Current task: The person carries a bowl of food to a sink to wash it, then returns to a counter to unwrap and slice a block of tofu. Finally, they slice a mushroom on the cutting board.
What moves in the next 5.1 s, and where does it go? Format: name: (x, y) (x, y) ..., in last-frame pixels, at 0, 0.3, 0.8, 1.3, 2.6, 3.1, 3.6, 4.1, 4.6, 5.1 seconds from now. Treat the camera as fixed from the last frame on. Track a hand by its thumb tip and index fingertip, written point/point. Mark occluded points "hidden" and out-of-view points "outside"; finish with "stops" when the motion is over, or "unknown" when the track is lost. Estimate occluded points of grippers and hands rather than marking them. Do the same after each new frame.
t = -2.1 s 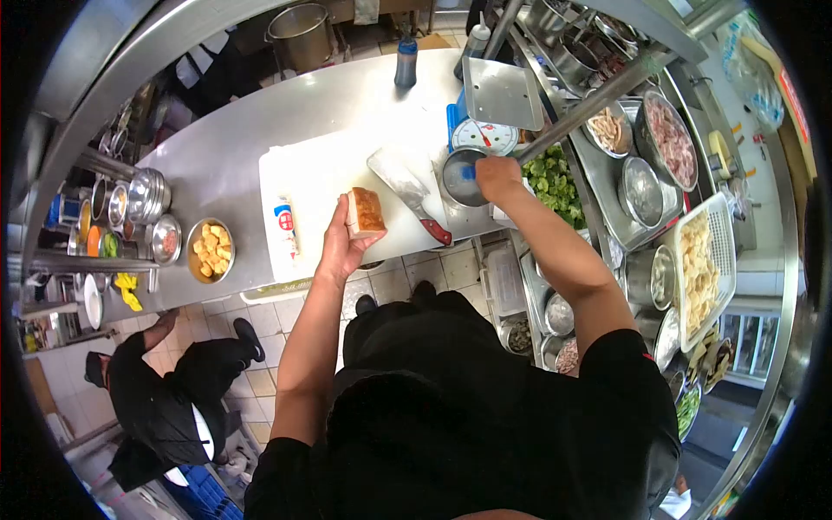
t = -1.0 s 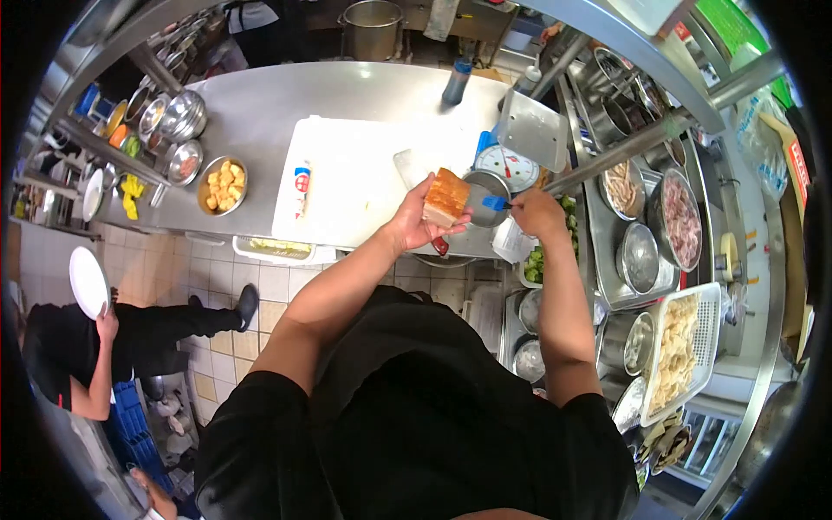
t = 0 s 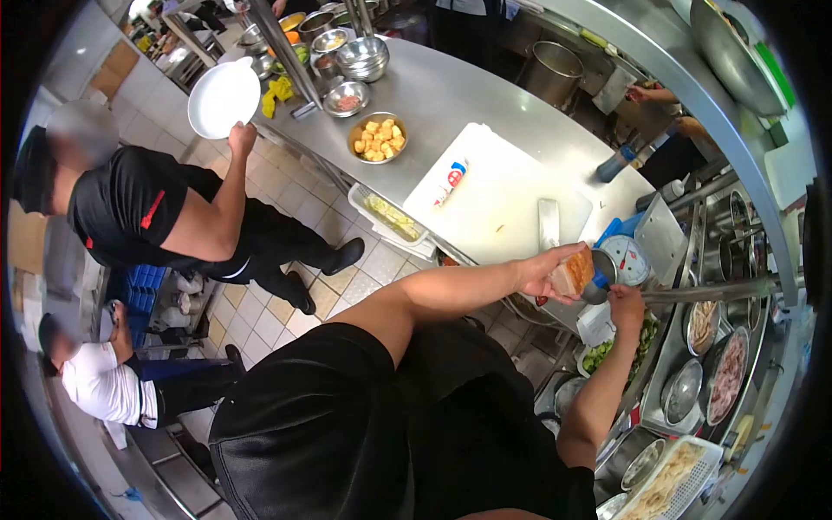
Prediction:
block of roast pork belly: (573, 273) (568, 261) (540, 285) (547, 330) (521, 348) (504, 314) (365, 118) (232, 103) (222, 54) (231, 56)
small steel bowl: (363, 55) (363, 55) (363, 55) (363, 55) (363, 55) (359, 47) (375, 136) (230, 103) (222, 54) (231, 56)
left hand: (579, 237)/(587, 269) (564, 219)/(579, 259) (504, 183)/(507, 200) (514, 271)/(526, 256) (346, 53)/(337, 53) (343, 50)/(342, 55) (340, 131)/(339, 130) (215, 116)/(216, 116) (218, 60)/(218, 63) (229, 60)/(230, 59)
right hand: (611, 291)/(615, 285) (564, 269)/(587, 237) (531, 285)/(550, 270) (541, 334)/(561, 317) (506, 341)/(530, 338) (491, 307)/(515, 295) (366, 127)/(381, 86) (381, 55)/(390, 55) (388, 60)/(394, 56) (391, 62)/(395, 61)

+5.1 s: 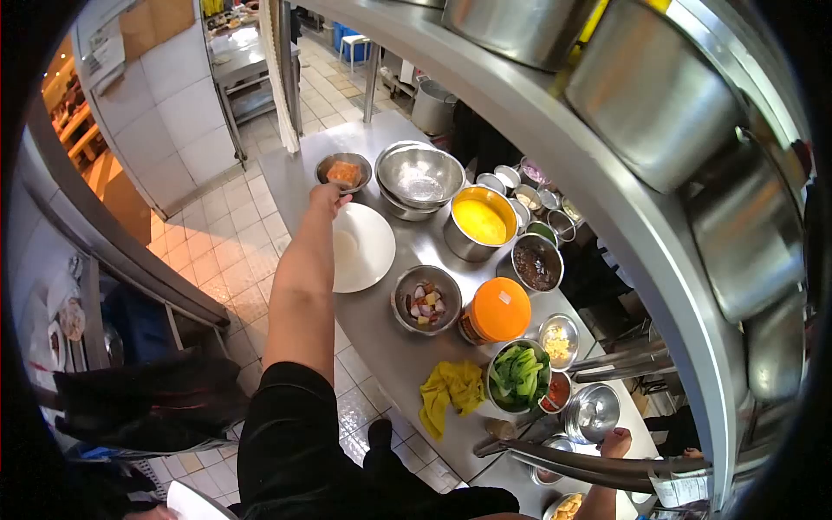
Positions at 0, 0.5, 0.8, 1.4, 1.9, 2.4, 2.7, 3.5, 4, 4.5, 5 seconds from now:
block of roast pork belly: (343, 173) (355, 186) (355, 186) hidden hidden hidden hidden hidden hidden hidden hidden
small steel bowl: (343, 173) (355, 186) (355, 186) hidden hidden hidden hidden hidden hidden hidden hidden
small steel bowl: (594, 412) (632, 435) outside (609, 490) (601, 490) stops
left hand: (338, 184)/(338, 178) (336, 249)/(346, 243) (460, 496)/(447, 475) (549, 505)/(546, 504) outside outside outside outside outside outside outside
right hand: (610, 428)/(613, 428) (637, 450)/(635, 446) outside (608, 503)/(605, 505) outside outside outside outside outside outside outside

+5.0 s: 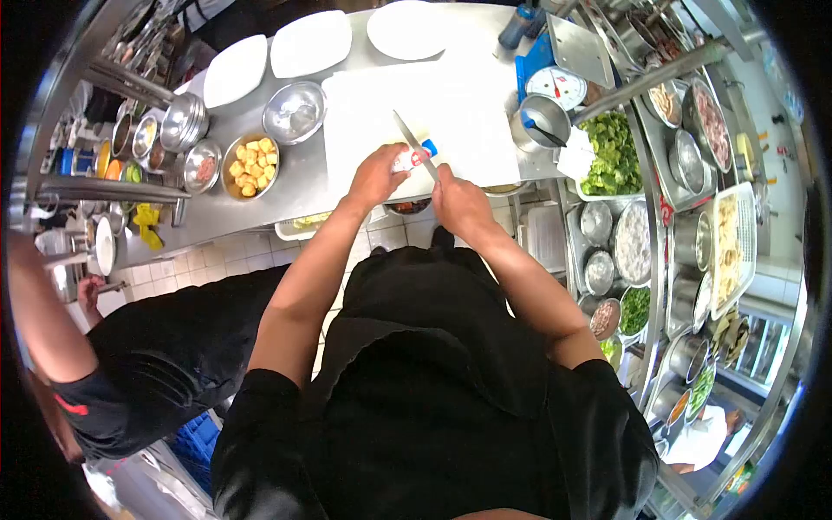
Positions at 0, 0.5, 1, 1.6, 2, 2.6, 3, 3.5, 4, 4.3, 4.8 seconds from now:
cleaver with red handle: (415, 144) (415, 155) (413, 154) (461, 109) stops
tube of white tofu: (411, 156) (409, 154) (384, 142) (427, 142) (438, 149) (454, 144) (433, 148) (400, 155) (380, 161) (382, 158) (381, 151)
left hand: (407, 171)/(405, 146) (404, 169)/(407, 144) (392, 154)/(380, 131) (414, 128)/(415, 129) (429, 140)/(428, 134) (450, 137)/(448, 125) (429, 145)/(425, 131) (395, 160)/(388, 142) (396, 170)/(379, 148) (393, 165)/(373, 143) (371, 143)/(375, 136)
right hand: (440, 183)/(446, 176) (451, 194)/(452, 183) (441, 191)/(444, 180) (449, 149)/(453, 134) (463, 125)/(463, 140) (478, 122)/(480, 128) (453, 126)/(456, 132) (413, 134)/(419, 136) (401, 137)/(406, 141) (410, 126)/(413, 130) (409, 125)/(396, 110)

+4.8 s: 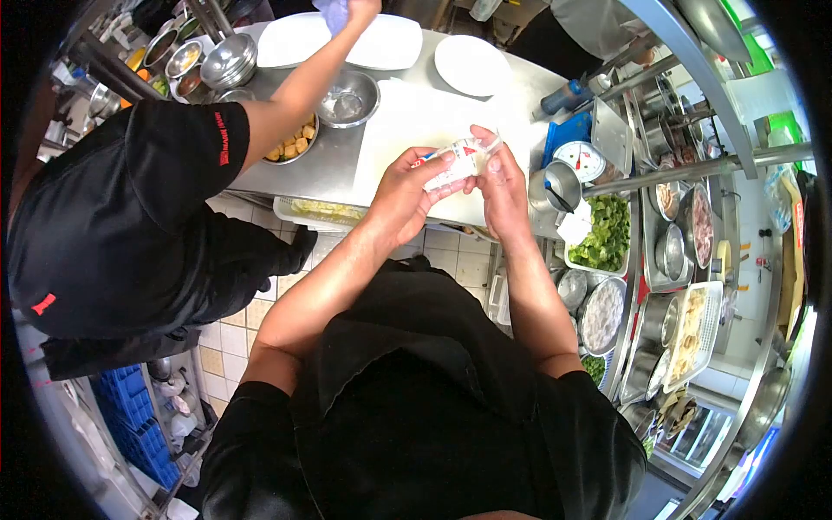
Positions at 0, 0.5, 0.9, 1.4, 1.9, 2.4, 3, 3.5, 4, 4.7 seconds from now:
tube of white tofu: (454, 164) (453, 184) (450, 192) (466, 192) (500, 176) (519, 194) (520, 210) (524, 212) (518, 209) (509, 217)
left hand: (446, 153)/(446, 149) (419, 132)/(471, 151) (416, 132)/(478, 151) (425, 137)/(489, 156) (447, 158)/(479, 166) (474, 178)/(484, 187) (504, 209)/(511, 189) (511, 216)/(508, 195) (503, 189)/(512, 185) (501, 199)/(507, 191)
right hand: (486, 152)/(474, 134) (456, 157)/(456, 153) (466, 157)/(467, 153) (491, 158)/(482, 153) (556, 131)/(526, 149) (566, 126)/(540, 152) (552, 138)/(532, 168) (559, 152)/(539, 176) (564, 163)/(547, 190) (552, 175)/(539, 188)

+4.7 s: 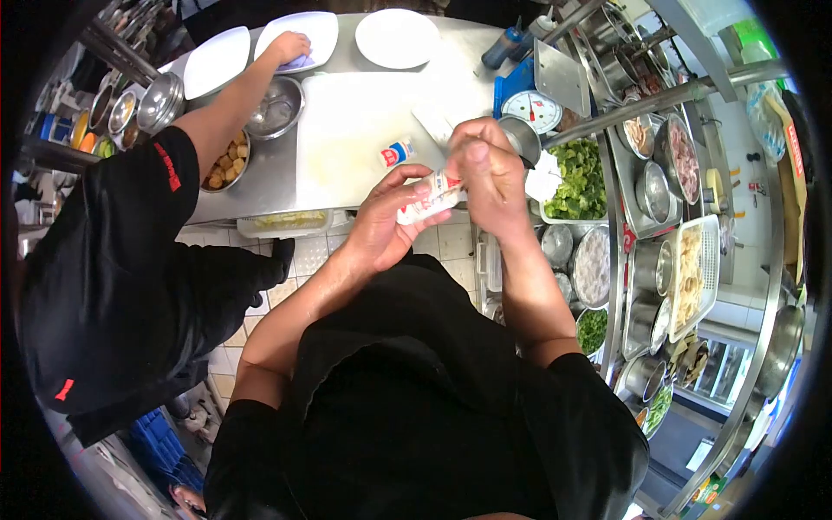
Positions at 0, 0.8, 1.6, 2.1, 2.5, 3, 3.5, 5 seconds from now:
tube of white tofu: (429, 199) (389, 170) (361, 172) (331, 161) (318, 160) (314, 161) (306, 164) (282, 218)
clear printed plastic wrapper: hidden hidden hidden hidden hidden (337, 131) (332, 125) (369, 88)
left hand: (420, 179)/(428, 168) (357, 152)/(377, 150) (344, 154)/(357, 152) (316, 146)/(331, 144) (305, 146)/(321, 141) (303, 146)/(321, 133) (304, 148)/(322, 132) (264, 210)/(283, 192)
right hand: (462, 141)/(456, 159) (405, 147)/(417, 154) (369, 140)/(383, 149) (336, 118)/(357, 128) (321, 113)/(345, 124) (321, 105)/(345, 117) (337, 75)/(357, 95) (392, 90)/(397, 98)

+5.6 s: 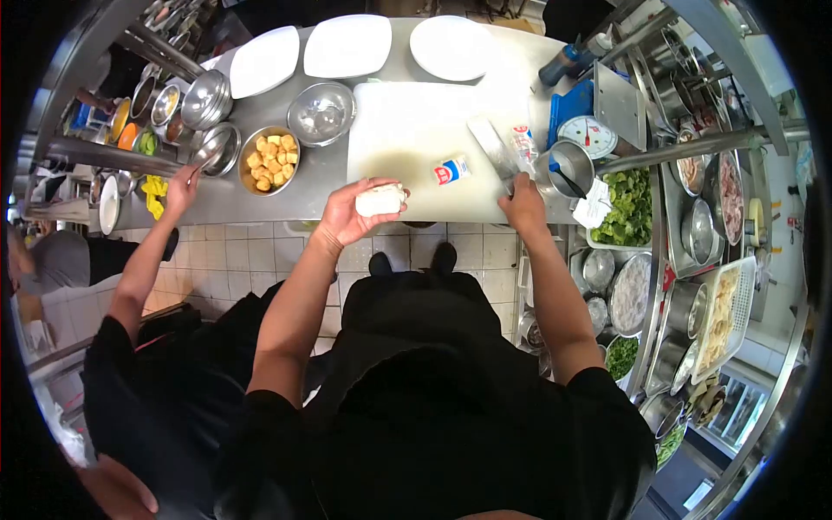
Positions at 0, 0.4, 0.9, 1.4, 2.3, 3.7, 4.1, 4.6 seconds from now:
cleaver with red handle: (495, 153) (467, 183) (454, 211) (444, 215) (405, 196) (478, 166) (499, 168) (504, 167)
tube of white tofu: (380, 200) (404, 194) (421, 203) (419, 211) (388, 177) (323, 122) (327, 116) (332, 116)
left hand: (361, 171)/(395, 179) (391, 140)/(424, 183) (411, 144)/(442, 193) (408, 154)/(439, 197) (368, 160)/(392, 156) (302, 127)/(321, 127) (347, 126)/(347, 121) (331, 113)/(325, 98)
right hand: (508, 192)/(519, 179) (512, 211)/(508, 200) (499, 235)/(492, 217) (491, 234)/(483, 220) (441, 228)/(440, 212) (496, 206)/(499, 195) (508, 204)/(512, 196) (510, 201)/(516, 191)

